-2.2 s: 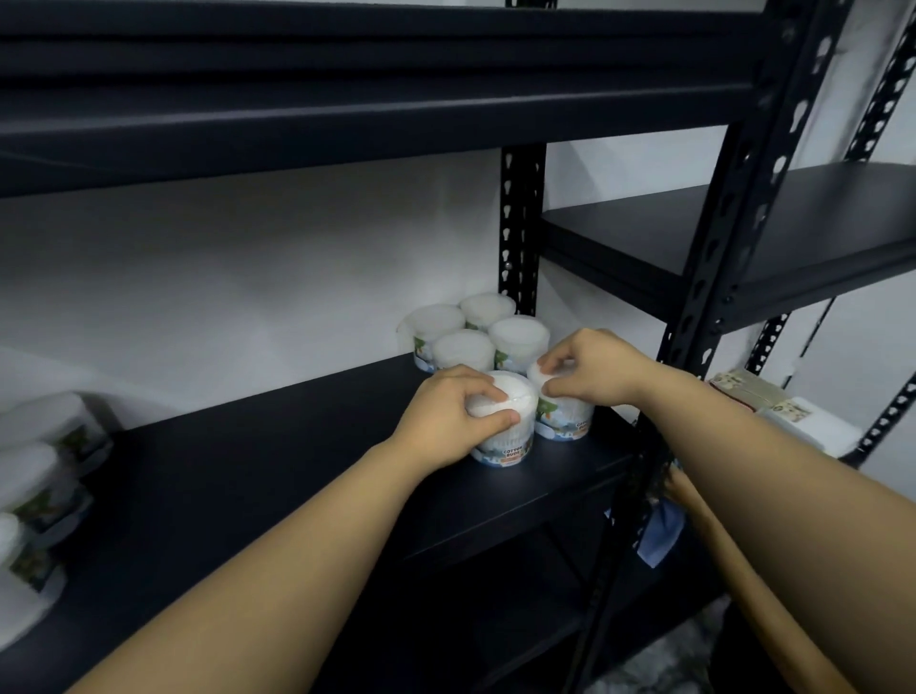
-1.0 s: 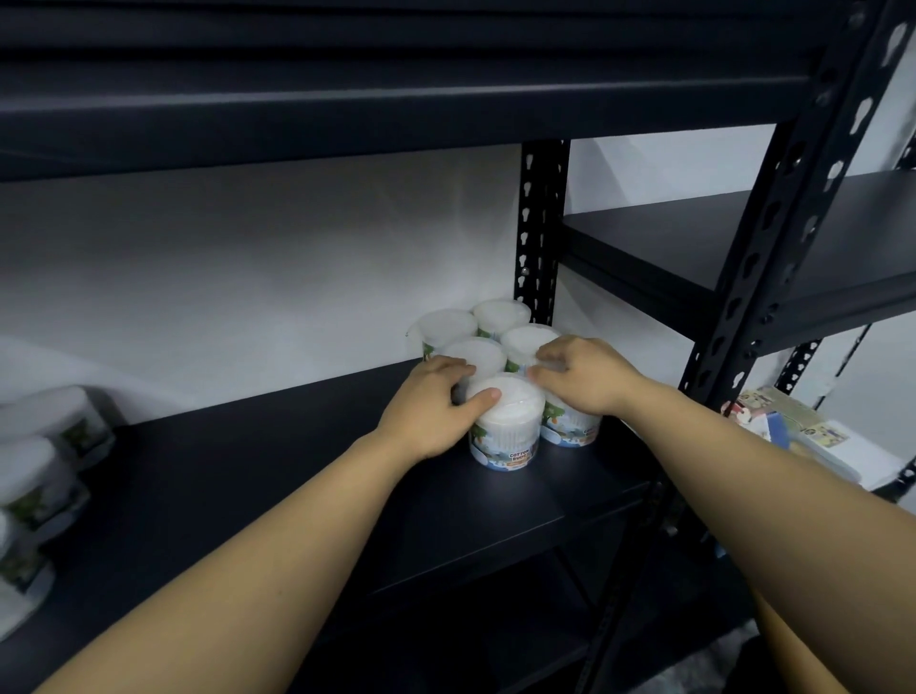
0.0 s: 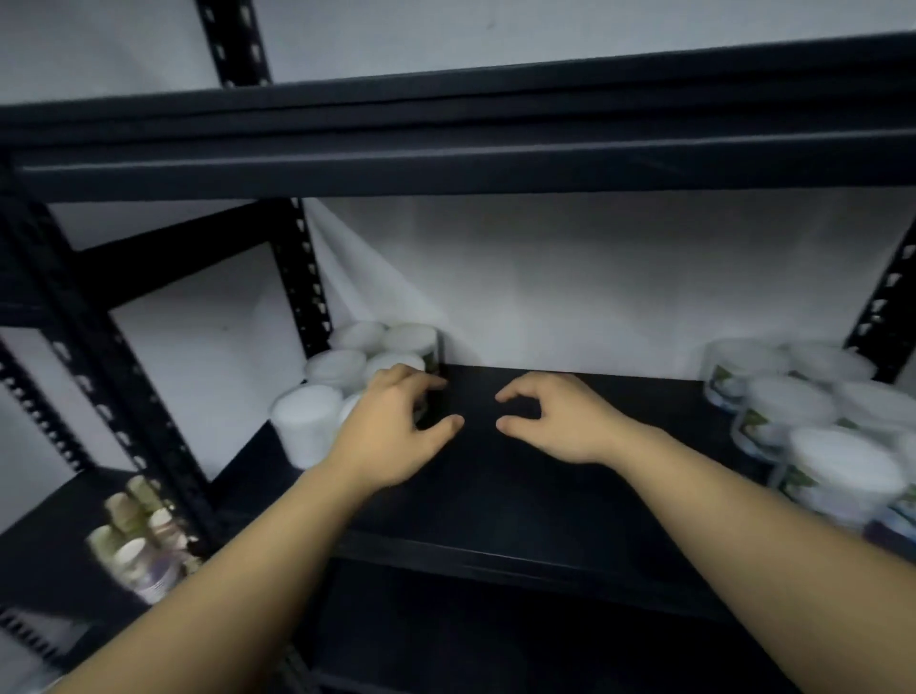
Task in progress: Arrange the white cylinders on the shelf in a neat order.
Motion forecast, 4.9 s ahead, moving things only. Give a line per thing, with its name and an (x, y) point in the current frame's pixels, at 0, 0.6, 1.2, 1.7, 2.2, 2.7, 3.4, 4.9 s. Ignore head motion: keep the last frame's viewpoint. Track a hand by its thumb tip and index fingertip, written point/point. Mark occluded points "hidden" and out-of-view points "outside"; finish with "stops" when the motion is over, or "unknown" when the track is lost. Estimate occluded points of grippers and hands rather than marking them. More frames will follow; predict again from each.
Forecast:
white cotton swab tub: (308, 425) (307, 426) (432, 448) (506, 453) (512, 456) (501, 458) (510, 454) (526, 457)
white cotton swab tub: (353, 415) (399, 436) (511, 455) (574, 462) (576, 467) (573, 473) (586, 474) (600, 467)
left hand: (461, 418)/(444, 385) (334, 441)/(322, 413) (446, 475)/(439, 437) (523, 472)/(509, 439) (523, 462)/(525, 434) (516, 459)/(510, 423) (508, 459)/(520, 435) (517, 465)/(535, 440)
right hand: (497, 421)/(495, 398) (395, 448)/(385, 411) (525, 478)/(511, 436) (600, 488)/(586, 439) (597, 488)/(593, 452) (585, 464)/(582, 443) (581, 467)/(603, 455) (594, 472)/(609, 448)

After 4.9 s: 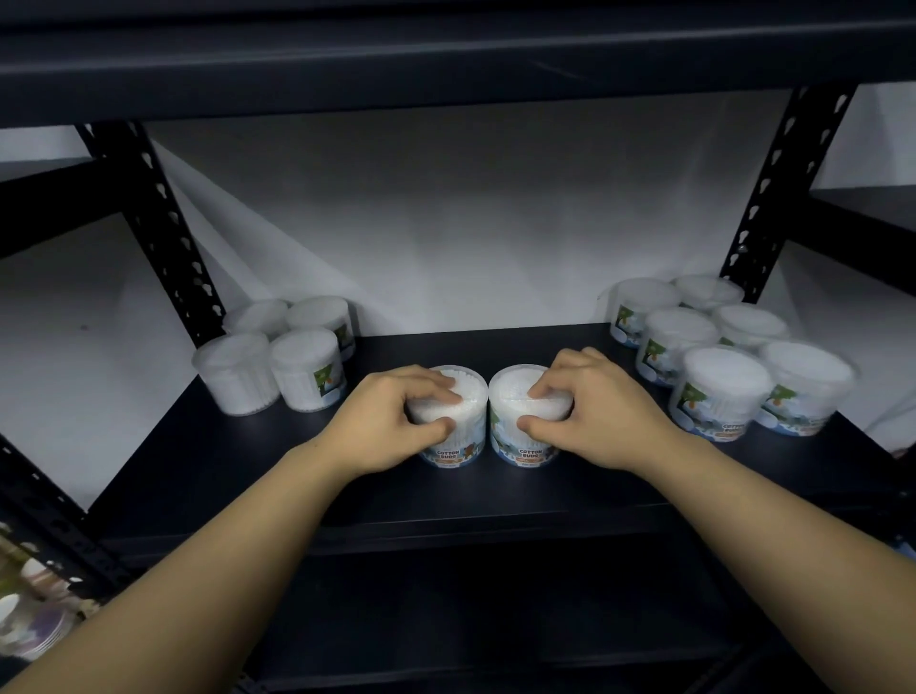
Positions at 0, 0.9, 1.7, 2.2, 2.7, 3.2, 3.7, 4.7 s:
white cotton swab tub: (452, 416) (510, 341) (517, 321) (534, 320) stops
white cotton swab tub: (525, 415) (566, 339) (569, 316) (586, 317) stops
white cotton swab tub: (238, 373) (238, 373) (238, 373) (238, 373) (238, 373) (238, 373) (237, 363) (372, 417)
white cotton swab tub: (308, 369) (308, 369) (308, 369) (308, 369) (308, 369) (308, 369) (306, 370) (455, 420)
left hand: (445, 425)/(459, 399) (510, 339)/(515, 323) (519, 316)/(521, 302) (538, 316)/(539, 302) (531, 319)/(526, 292) (380, 342)/(370, 317) (274, 384)/(248, 350) (387, 445)/(386, 412)
right hand: (520, 419)/(531, 395) (567, 336)/(573, 317) (569, 314)/(575, 299) (591, 313)/(592, 299) (583, 311)/(589, 290) (422, 342)/(421, 323) (311, 382)/(307, 345) (471, 431)/(459, 407)

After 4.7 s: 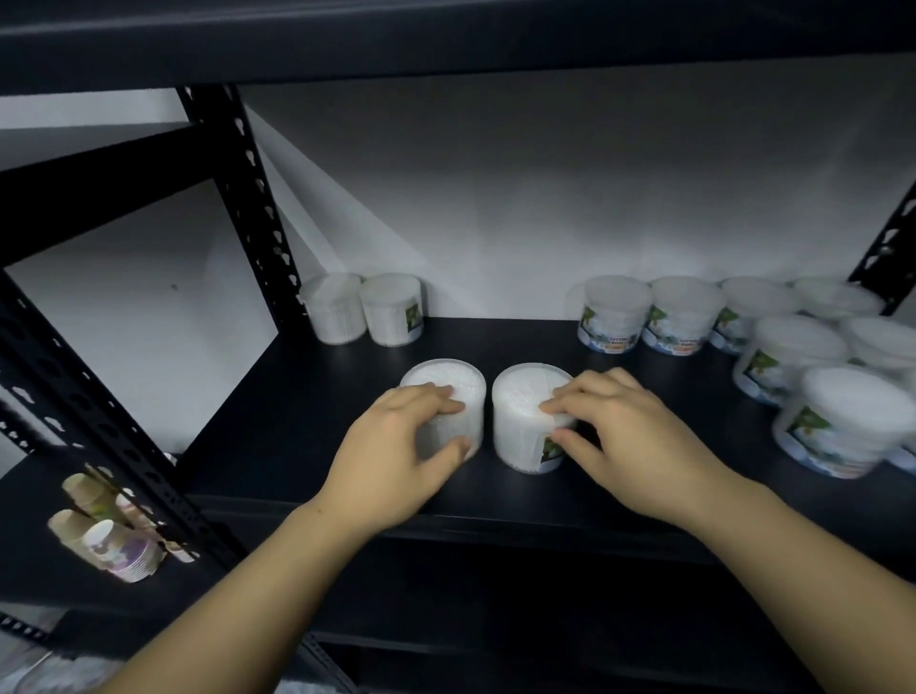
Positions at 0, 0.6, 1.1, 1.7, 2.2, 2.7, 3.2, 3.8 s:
white cotton swab tub: (445, 406) (477, 423) (476, 418) (492, 421) (498, 419) (502, 415) (509, 428) (517, 430)
white cotton swab tub: (530, 418) (558, 431) (561, 435) (573, 433) (579, 433) (582, 435) (595, 435) (598, 434)
left hand: (463, 440)/(462, 403) (492, 388)/(463, 362) (496, 389)/(454, 367) (498, 393)/(487, 372) (504, 388)/(496, 377) (507, 379)/(499, 369) (519, 395)/(510, 379) (501, 438)/(508, 416)
right hand: (552, 435)/(538, 407) (569, 386)/(557, 372) (562, 391)/(552, 376) (595, 389)/(593, 380) (601, 388)/(592, 381) (603, 393)/(590, 363) (601, 386)/(590, 373) (592, 444)/(590, 417)

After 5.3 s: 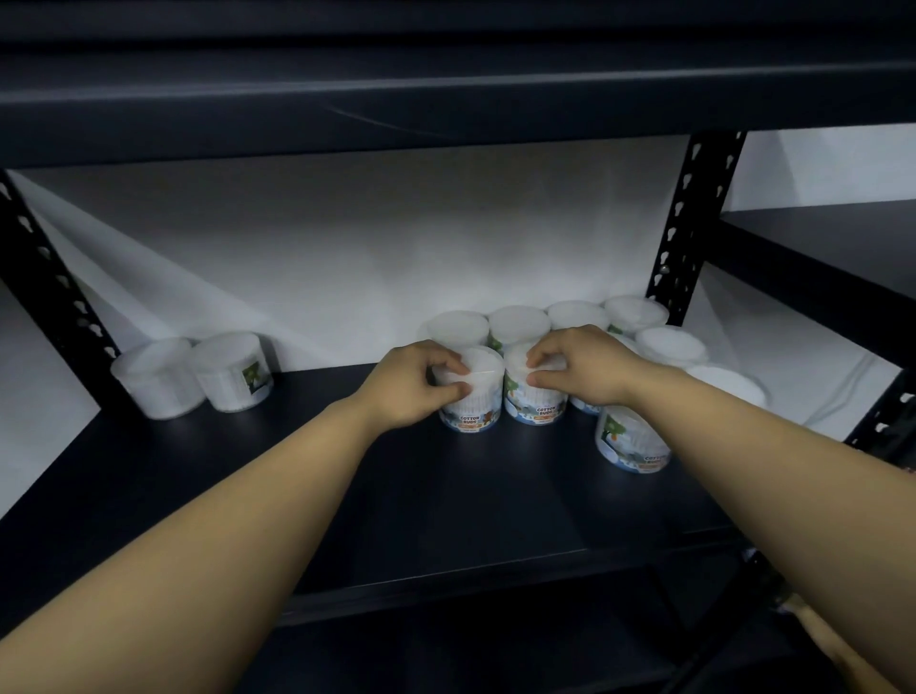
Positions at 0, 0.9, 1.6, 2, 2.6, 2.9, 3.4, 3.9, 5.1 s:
white cotton swab tub: (159, 378) (159, 378) (168, 374) (179, 389) (217, 455) (251, 474) (267, 484) (292, 485) (322, 482)
white cotton swab tub: (233, 371) (233, 371) (218, 374) (233, 386) (291, 444) (327, 468) (352, 480) (380, 477) (409, 475)
left hand: (465, 388)/(464, 373) (266, 393)/(261, 370) (175, 393)/(158, 358) (181, 415)/(169, 378) (221, 486)/(214, 448) (246, 498)/(246, 472) (239, 444)/(206, 433) (281, 455)/(260, 442) (315, 448)/(310, 434)
right hand: (529, 379)/(529, 366) (325, 379)/(329, 354) (219, 385)/(220, 353) (232, 397)/(232, 365) (274, 458)/(289, 429) (317, 477)/(328, 456) (318, 419)/(309, 403) (351, 426)/(345, 424) (409, 431)/(415, 423)

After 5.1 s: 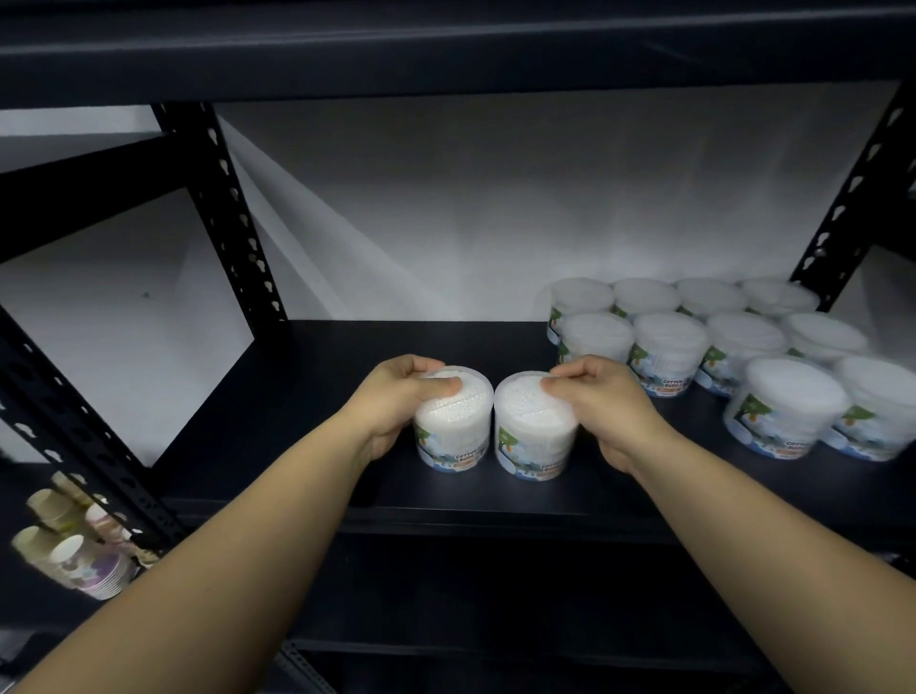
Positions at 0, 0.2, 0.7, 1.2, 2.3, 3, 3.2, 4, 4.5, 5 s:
white cotton swab tub: (873, 409) (873, 409) (873, 409) (873, 409) (873, 409) (873, 409) (873, 409) (873, 409) (841, 415) (860, 411)
white cotton swab tub: (454, 419) (453, 419) (456, 421) (458, 420) (600, 419) (627, 408) (626, 404) (631, 421) stops
white cotton swab tub: (535, 425) (534, 426) (537, 429) (541, 427) (679, 426) (704, 411) (700, 407) (709, 407) stops
left hand: (458, 386)/(450, 374) (459, 385)/(456, 372) (464, 387)/(461, 375) (448, 364)/(437, 348) (602, 417)/(604, 399) (627, 405)/(629, 390) (624, 401)/(627, 386) (689, 409)/(686, 385) (702, 406)/(698, 378) (702, 407)/(698, 391)
right hand: (543, 383)/(548, 376) (547, 382)/(556, 379) (554, 383)/(545, 373) (550, 375)/(549, 357) (675, 420)/(673, 403) (704, 405)/(694, 386) (700, 402)/(690, 382) (807, 394)/(792, 382) (841, 376)/(844, 352) (883, 386)/(874, 411)

